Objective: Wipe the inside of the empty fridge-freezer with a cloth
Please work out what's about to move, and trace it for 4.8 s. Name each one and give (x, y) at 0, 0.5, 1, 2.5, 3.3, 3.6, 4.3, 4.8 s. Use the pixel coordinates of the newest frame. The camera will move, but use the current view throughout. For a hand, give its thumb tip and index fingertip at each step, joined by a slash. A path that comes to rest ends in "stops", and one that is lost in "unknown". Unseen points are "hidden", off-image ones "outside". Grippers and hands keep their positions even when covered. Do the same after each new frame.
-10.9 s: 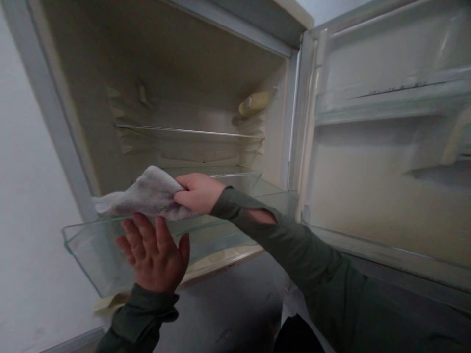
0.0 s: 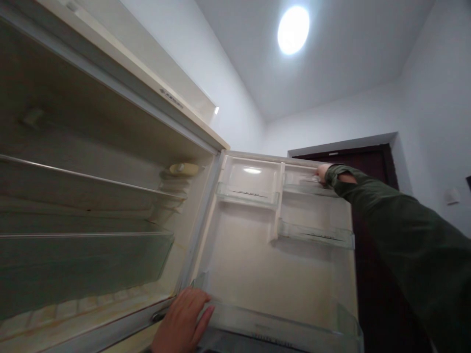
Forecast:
white cleaning cloth: (312, 180) (300, 177) (302, 201) (382, 210) (221, 254) (221, 275) (214, 272) (257, 226)
large fridge door with shelves: (278, 250) (279, 251) (280, 253) (282, 253) (295, 246) (287, 245) (290, 244) (284, 232)
right hand: (319, 179)/(317, 181) (313, 181)/(305, 179) (293, 210)/(285, 210) (359, 222)/(352, 210) (214, 266)/(205, 258) (210, 297)/(203, 295) (220, 298)/(206, 299) (244, 263)/(239, 246)

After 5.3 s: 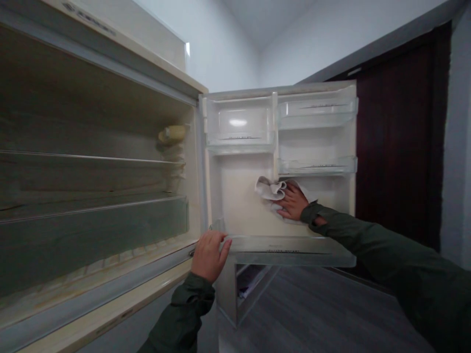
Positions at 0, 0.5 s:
white cleaning cloth: (272, 191) (300, 188)
right hand: (275, 215)/(268, 205) (290, 207)/(288, 197)

